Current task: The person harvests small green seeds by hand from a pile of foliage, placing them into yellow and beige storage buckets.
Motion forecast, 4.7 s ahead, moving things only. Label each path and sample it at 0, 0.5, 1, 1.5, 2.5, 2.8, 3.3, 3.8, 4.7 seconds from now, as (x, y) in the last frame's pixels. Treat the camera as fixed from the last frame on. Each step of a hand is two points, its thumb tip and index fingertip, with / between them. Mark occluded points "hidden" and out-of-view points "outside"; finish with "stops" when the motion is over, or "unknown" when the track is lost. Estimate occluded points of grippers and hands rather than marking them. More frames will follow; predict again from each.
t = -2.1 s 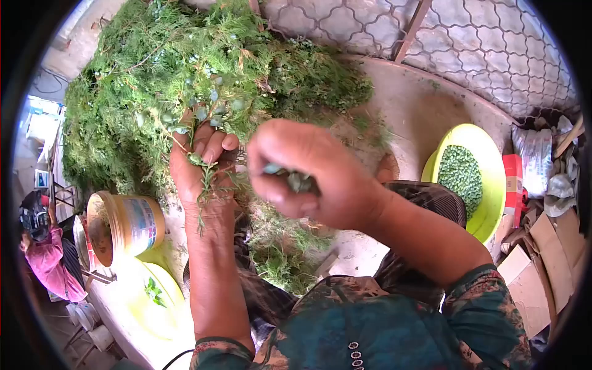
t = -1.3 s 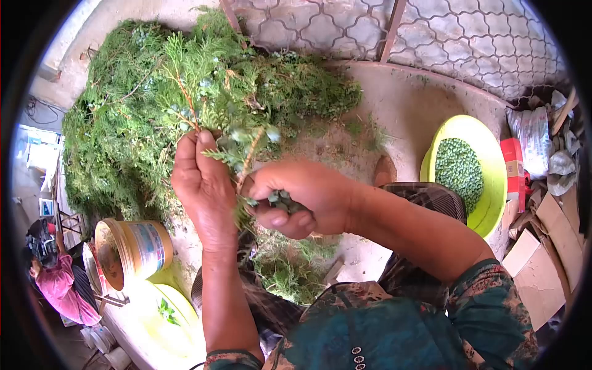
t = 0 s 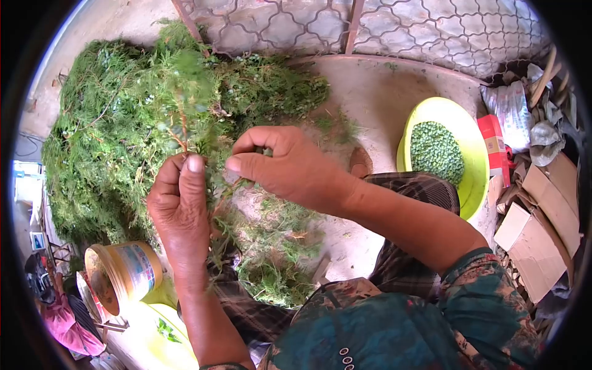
cypress sprig with green seeds: (185, 143) (196, 147) (213, 138) (212, 149) (205, 161) (209, 164) (218, 165) (172, 190) (188, 193)
left hand: (191, 159)/(197, 164) (203, 173)/(194, 155) (210, 170)/(211, 153) (214, 173)/(211, 157) (189, 173)/(209, 151) (193, 164)/(213, 156) (205, 163)/(205, 179) (159, 169)/(161, 181) (180, 164)/(184, 181)
right hand: (235, 164)/(240, 170) (464, 37)/(465, 38) (355, 123)/(349, 90) (277, 136)/(277, 127) (228, 160)/(223, 155) (226, 171)/(216, 143) (235, 164)/(244, 160) outside (223, 219)/(226, 215)

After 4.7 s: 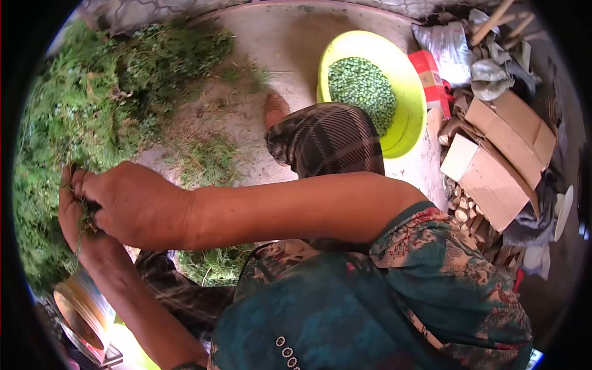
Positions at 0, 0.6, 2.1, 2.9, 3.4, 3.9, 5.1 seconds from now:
cypress sprig with green seeds: (81, 196) (91, 180) hidden hidden hidden hidden hidden
forked cypress sprig with green seeds: hidden hidden hidden (146, 139) (113, 142) (83, 128) (93, 140)
left hand: (68, 169)/(73, 186) (75, 160)/(86, 166) (191, 134)/(199, 134) (121, 57)/(144, 69) (73, 137)/(88, 121) (74, 142)/(83, 126) (79, 154)/(90, 127)
right hand: (105, 215)/(108, 208) (123, 220)/(125, 208) outside/(207, 16) (173, 111)/(170, 112) (106, 137)/(111, 135) (109, 115)/(115, 123) (98, 130)/(122, 142)

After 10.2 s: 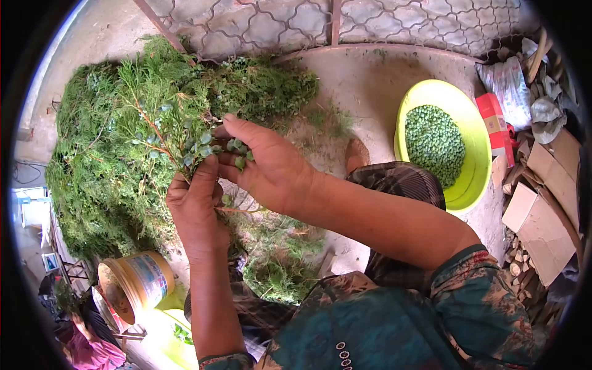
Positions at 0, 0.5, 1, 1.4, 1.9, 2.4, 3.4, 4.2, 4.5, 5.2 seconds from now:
forked cypress sprig with green seeds: (176, 148) (170, 155) (185, 147) (179, 146) (168, 162) (196, 160) (204, 153) (204, 151) (191, 159) (178, 152)
handful of green seeds: (239, 151) (246, 155) (254, 159) (261, 163) (272, 169) hidden hidden hidden hidden hidden
left hand: (210, 156)/(210, 152) (192, 165)/(201, 167) (219, 168)/(220, 168) (213, 162)/(213, 168) (197, 170)/(199, 175) (211, 177)/(210, 181) (238, 190)/(246, 181) (219, 168)/(221, 165) (207, 169)/(212, 173) (177, 170)/(177, 166)
right hand: (234, 118)/(220, 130) (232, 138)/(227, 142) (217, 131)/(220, 148) (239, 117)/(238, 129) (244, 134)/(253, 160) (319, 84)/(333, 115) (244, 178)/(246, 167) (255, 118)/(249, 142) (229, 195)/(232, 187) (219, 214)/(220, 231)

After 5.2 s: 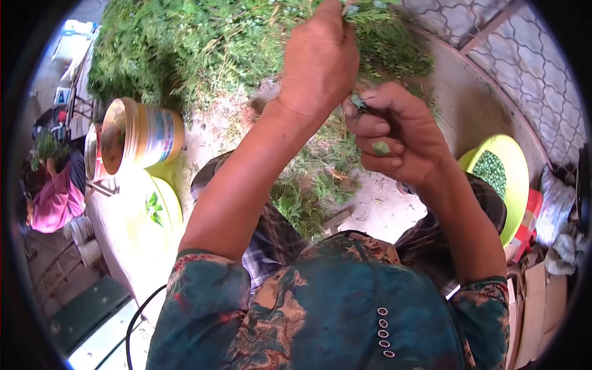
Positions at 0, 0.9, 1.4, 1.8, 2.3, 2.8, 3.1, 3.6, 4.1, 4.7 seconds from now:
forked cypress sprig with green seeds: (359, 13) (215, 22) (185, 61) (205, 40) (336, 8) (354, 26) (382, 6) (394, 27) (384, 14) (396, 23)
handful of green seeds: (368, 116) hidden hidden (300, 73) hidden hidden hidden hidden (516, 71) (521, 77)
left hand: (341, 24)/(342, 23) (214, 30)/(224, 33) (174, 70)/(183, 71) (208, 52)/(225, 50) (356, 23)/(350, 42) (349, 42)/(352, 45) (394, 47)/(388, 54) (399, 72)/(403, 71) (384, 44)/(379, 53) (385, 73)/(394, 59)
right hand: (369, 92)/(354, 108) (333, 137)/(333, 139) (293, 112)/(292, 109) (305, 56)/(304, 69) (371, 57)/(381, 72) (417, 60)/(398, 80) (460, 41)/(448, 69) (403, 76)/(406, 61) (526, 52)/(519, 63) (432, 61)/(426, 61)

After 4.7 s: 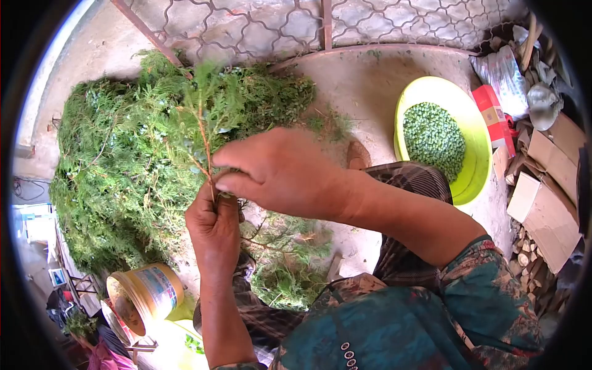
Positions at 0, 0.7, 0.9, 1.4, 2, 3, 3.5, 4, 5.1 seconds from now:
forked cypress sprig with green seeds: (207, 143) (216, 146) (189, 152) (192, 160) (196, 162) (188, 169) (173, 165) (199, 155) (201, 183)
handful of green seeds: (316, 72) (329, 68) (311, 86) (279, 122) (246, 165) hidden hidden hidden hidden
left hand: (229, 191)/(229, 172) (219, 182)/(218, 180) (196, 177)/(204, 183) (208, 184)/(212, 188) (195, 185)/(202, 191) (193, 191)/(208, 181) (211, 186)/(212, 180) (221, 193)/(225, 184) (193, 184)/(198, 173)
right hand: (229, 173)/(232, 171) (318, 39)/(309, 58) (254, 105)/(268, 122) (267, 111)/(267, 112) (225, 185)/(219, 165) (456, 131)/(460, 121) (223, 189)/(245, 179) (273, 113)/(280, 105) (242, 135)/(245, 131)

